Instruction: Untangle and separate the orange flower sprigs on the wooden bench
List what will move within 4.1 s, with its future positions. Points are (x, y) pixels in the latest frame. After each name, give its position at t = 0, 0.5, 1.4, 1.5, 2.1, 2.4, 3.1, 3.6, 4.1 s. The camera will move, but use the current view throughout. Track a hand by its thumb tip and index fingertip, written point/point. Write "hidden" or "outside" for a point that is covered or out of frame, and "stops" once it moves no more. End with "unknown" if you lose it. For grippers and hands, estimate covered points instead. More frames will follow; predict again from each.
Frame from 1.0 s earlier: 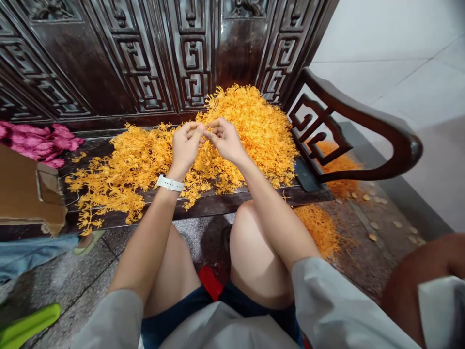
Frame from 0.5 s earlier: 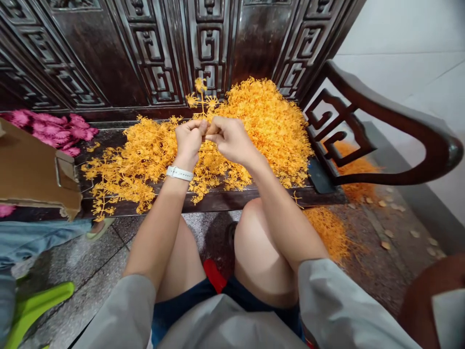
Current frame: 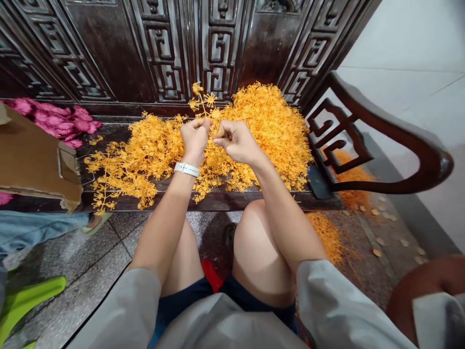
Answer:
orange flower sprig: (202, 102) (214, 103) (206, 98) (209, 98) (206, 120) (209, 124) (214, 129) (210, 132) (194, 118)
left hand: (208, 121)/(212, 126) (216, 121)/(217, 129) (208, 115)/(210, 112) (210, 116)/(212, 112) unknown
right hand: (215, 142)/(220, 142) (215, 127)/(223, 135) (255, 94)/(242, 110) (247, 98)/(238, 112) (197, 166)/(203, 172) (235, 113)/(218, 121) (214, 129)/(224, 139) (205, 145)/(213, 155) (236, 100)/(221, 105)

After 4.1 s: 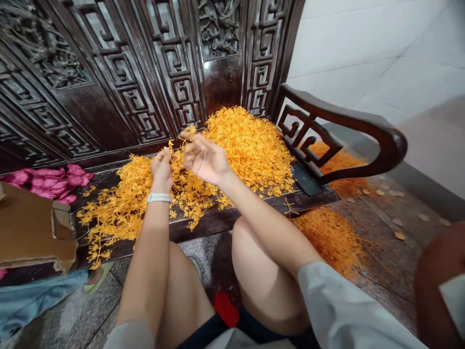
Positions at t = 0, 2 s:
left hand: (167, 142)/(170, 154) (174, 149)/(175, 153)

